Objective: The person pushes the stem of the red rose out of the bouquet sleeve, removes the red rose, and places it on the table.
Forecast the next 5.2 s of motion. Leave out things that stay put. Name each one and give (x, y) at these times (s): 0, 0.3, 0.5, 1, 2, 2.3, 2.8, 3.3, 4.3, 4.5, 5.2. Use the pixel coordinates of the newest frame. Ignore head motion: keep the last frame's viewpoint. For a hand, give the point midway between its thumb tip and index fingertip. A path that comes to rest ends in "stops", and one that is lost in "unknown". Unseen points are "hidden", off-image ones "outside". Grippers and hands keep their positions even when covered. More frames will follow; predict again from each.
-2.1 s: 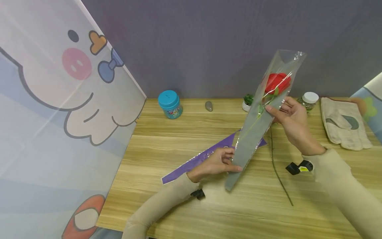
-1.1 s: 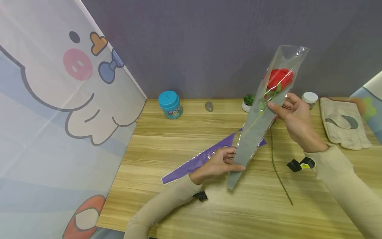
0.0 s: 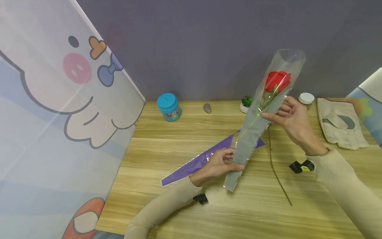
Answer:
large red rose with leafy stem: (263, 106) (263, 108) (263, 109) (261, 109) (255, 108) (255, 107) (255, 106) (255, 106) (262, 103) (263, 103) (259, 103)
translucent gray bouquet sleeve: (257, 121) (257, 123) (255, 124) (254, 124) (251, 124) (250, 123) (250, 122) (249, 124) stops
left hand: (246, 165) (246, 165) (247, 167) (247, 167) (245, 164) (243, 163) (242, 162) (242, 162) (244, 170) (245, 172) (243, 157)
right hand: (271, 106) (269, 108) (268, 110) (266, 111) (259, 117) (258, 117) (256, 117) (255, 118) (264, 110) (265, 109) (261, 109)

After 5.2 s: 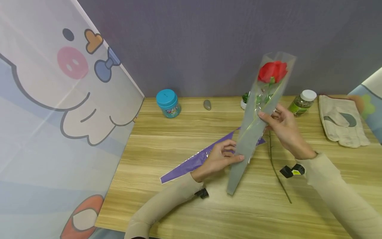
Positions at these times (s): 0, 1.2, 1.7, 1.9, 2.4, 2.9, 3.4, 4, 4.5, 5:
large red rose with leafy stem: (261, 100) (261, 101) (261, 101) (259, 101) (258, 100) (256, 99) (254, 96) (255, 96) (256, 97) (260, 94)
translucent gray bouquet sleeve: (254, 123) (254, 125) (253, 125) (253, 124) (252, 123) (250, 125) (246, 125) (246, 125) (247, 126) (250, 125)
left hand: (244, 156) (252, 154) (250, 154) (250, 154) (249, 151) (248, 150) (244, 146) (243, 145) (245, 147) (248, 151)
right hand: (264, 107) (265, 107) (261, 112) (260, 114) (258, 117) (255, 119) (249, 123) (252, 118) (254, 118) (259, 115)

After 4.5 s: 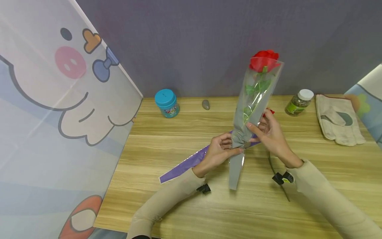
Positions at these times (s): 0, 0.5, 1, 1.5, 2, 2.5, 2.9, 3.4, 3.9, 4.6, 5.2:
large red rose with leafy stem: (254, 96) (258, 93) (265, 90) (265, 93) (263, 93) (262, 92) (261, 93) (260, 94) (258, 94) stops
translucent gray bouquet sleeve: (245, 125) (248, 124) (252, 123) (253, 124) (252, 121) (251, 121) (251, 122) (250, 121) (249, 121) (248, 124) (247, 125)
left hand: (243, 146) (246, 150) (246, 153) (248, 155) (244, 137) (247, 136) (248, 136) (247, 137) (248, 137) (245, 137) (243, 137)
right hand: (253, 117) (257, 114) (264, 109) (267, 105) (264, 105) (263, 105) (262, 106) (261, 107) (259, 111) (252, 117) (251, 119)

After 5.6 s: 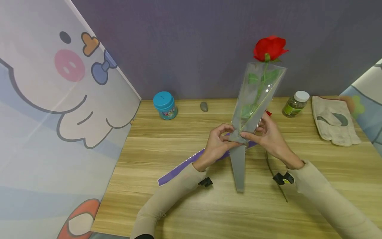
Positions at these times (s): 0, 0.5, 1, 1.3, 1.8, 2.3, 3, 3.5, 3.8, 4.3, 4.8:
large red rose with leafy stem: (256, 92) (257, 95) (261, 93) (264, 91) (264, 91) (264, 91) (266, 91) (263, 93) (260, 95) (257, 98) (257, 97)
left hand: (241, 138) (240, 141) (242, 142) (242, 143) (243, 144) (245, 145) (243, 139) (243, 133) (243, 132) (242, 134) (241, 134)
right hand: (247, 122) (249, 120) (254, 115) (256, 111) (259, 108) (263, 103) (266, 98) (261, 100) (259, 102) (254, 107) (251, 111)

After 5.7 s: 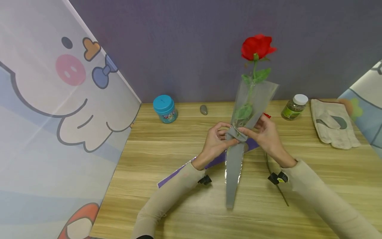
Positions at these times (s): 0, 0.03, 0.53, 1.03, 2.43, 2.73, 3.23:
large red rose with leafy stem: (249, 98) (250, 98) (254, 96) (259, 92) (255, 100) (252, 100) (254, 107)
left hand: (238, 135) (238, 135) (240, 139) (240, 141) (241, 136) (237, 138) (237, 144)
right hand: (245, 122) (245, 122) (247, 120) (251, 116) (253, 118) (269, 105) (282, 83)

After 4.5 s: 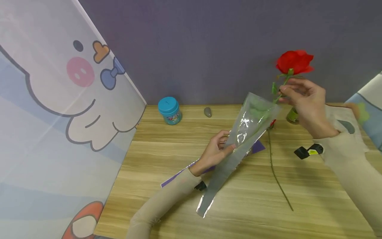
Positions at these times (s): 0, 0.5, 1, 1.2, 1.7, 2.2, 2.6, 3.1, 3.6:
large red rose with leafy stem: (269, 110) (294, 101) (325, 103) (337, 104) (330, 137) (310, 153) (300, 157) stops
translucent gray bouquet sleeve: (236, 150) (229, 143) (212, 141) (205, 141) (203, 143) stops
left hand: (237, 142) (226, 135) (212, 132) (207, 131) (203, 137) (202, 139) stops
right hand: (289, 83) (324, 72) unknown

